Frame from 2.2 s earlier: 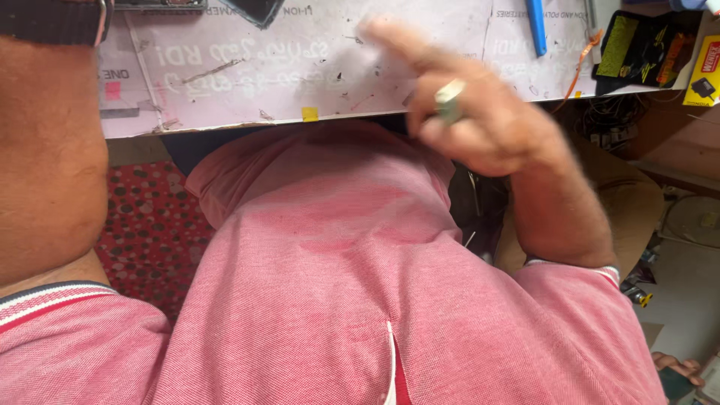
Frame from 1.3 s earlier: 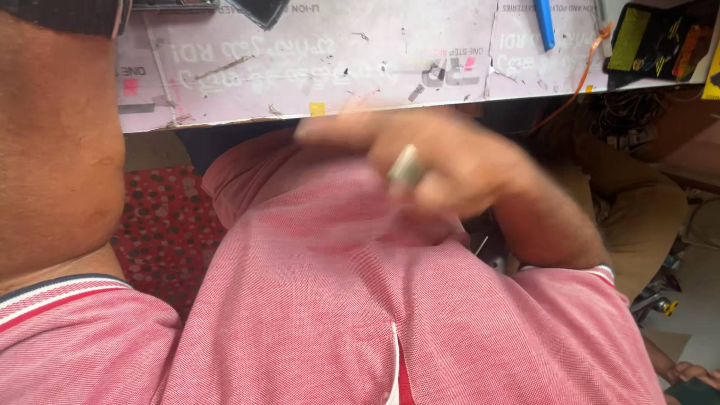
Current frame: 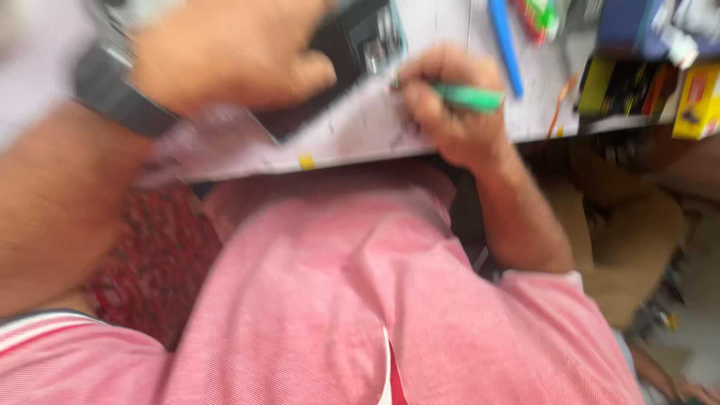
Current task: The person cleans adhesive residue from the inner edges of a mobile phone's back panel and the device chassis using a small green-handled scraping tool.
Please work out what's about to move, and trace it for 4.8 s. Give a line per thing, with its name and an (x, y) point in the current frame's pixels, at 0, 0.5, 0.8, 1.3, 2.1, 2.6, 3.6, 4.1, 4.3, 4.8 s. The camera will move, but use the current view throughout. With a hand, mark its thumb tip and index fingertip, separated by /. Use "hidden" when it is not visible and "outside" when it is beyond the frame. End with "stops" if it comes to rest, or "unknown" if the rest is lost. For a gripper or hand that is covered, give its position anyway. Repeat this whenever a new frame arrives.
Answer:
black phone back panel: (326, 62) (339, 57) (337, 58) (318, 52) (334, 78) stops
green-handled scraping tool: (456, 94) (426, 99) (416, 103) (441, 93) (451, 99) (448, 107) (411, 125) (409, 120) (400, 126) (404, 127)
left hand: (325, 72)/(306, 36) (343, 75)/(338, 13) (340, 74)/(343, 17) (332, 74)/(317, 29) (342, 94)/(329, 53) (344, 94)/(330, 49) (340, 90)/(329, 50) stops
right hand: (418, 89)/(411, 87) (390, 93)/(394, 83) (384, 100)/(387, 86) (401, 83)/(413, 75) (412, 88)/(425, 83) (406, 92)/(422, 90) (391, 88)/(393, 68) (393, 88)/(393, 75) (386, 98)/(385, 85) (391, 97)/(392, 72)

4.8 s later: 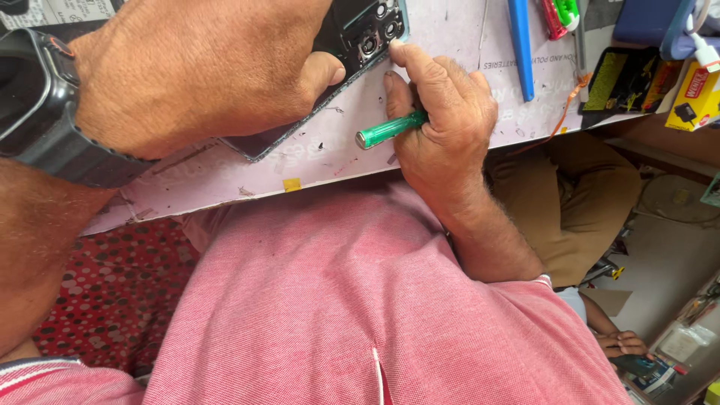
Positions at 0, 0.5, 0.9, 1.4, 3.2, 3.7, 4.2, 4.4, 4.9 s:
green-handled scraping tool: (409, 121) (435, 111) (403, 110) (399, 116) (490, 67) (494, 45) (489, 45) (488, 48) (481, 90)
left hand: (328, 66)/(306, 16) (331, 73)/(310, 9) (333, 71)/(304, 23) (328, 74)/(303, 17) (332, 77)/(302, 14) (334, 80)/(308, 11) stops
right hand: (391, 79)/(397, 47) (403, 72)/(418, 46) (402, 70)/(403, 50) (383, 77)/(389, 66) (445, 65)/(448, 52) (454, 36)/(467, 37) (450, 37)/(469, 37) (447, 40)/(466, 41) (439, 83)/(462, 69)

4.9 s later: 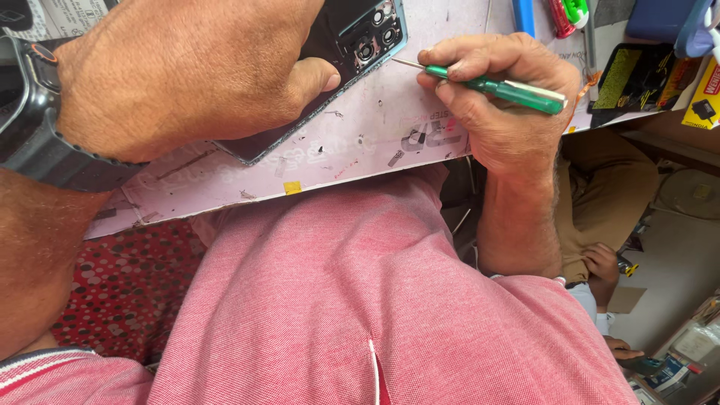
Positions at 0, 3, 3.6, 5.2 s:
green-handled scraping tool: (484, 84) (465, 91) (471, 88) (463, 85)
right hand: (440, 78)/(463, 63) (424, 76)/(463, 69) (426, 74)/(465, 68) (422, 71)/(459, 66)

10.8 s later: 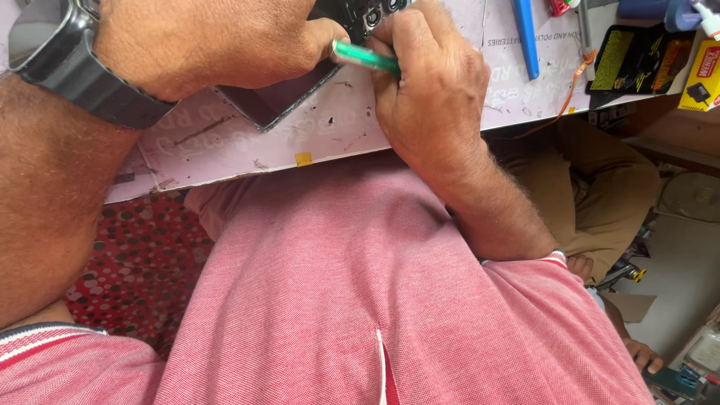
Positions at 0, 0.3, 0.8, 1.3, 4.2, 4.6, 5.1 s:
green-handled scraping tool: (385, 63) (372, 76) (465, 96) (413, 88) (466, 76) (467, 80) (474, 86)
right hand: (382, 55)/(389, 49) (357, 68)/(382, 59) (418, 91)/(435, 91) (386, 63)/(386, 38) (422, 71)/(450, 54) (420, 76)/(451, 63) (428, 79)/(442, 70)

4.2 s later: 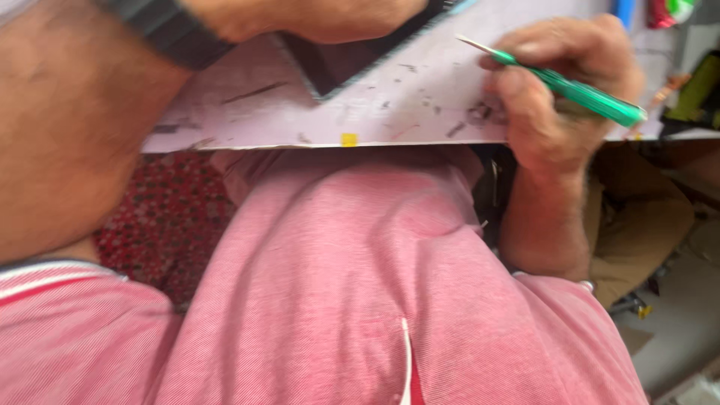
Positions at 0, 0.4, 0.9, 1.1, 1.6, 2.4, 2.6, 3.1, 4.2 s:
black phone back panel: hidden hidden (391, 13) (406, 6) (419, 8) (406, 18) (409, 16) (411, 16) (403, 27)
green-handled scraping tool: (554, 80) (547, 85) (556, 92) (546, 95) (561, 92) (574, 24) outside (569, 17) (527, 61)
right hand: (506, 67)/(539, 54) (497, 72)/(532, 64) (507, 77)/(525, 70) (505, 84)/(526, 71) (525, 73)/(542, 64) outside outside outside (496, 37)/(525, 28)

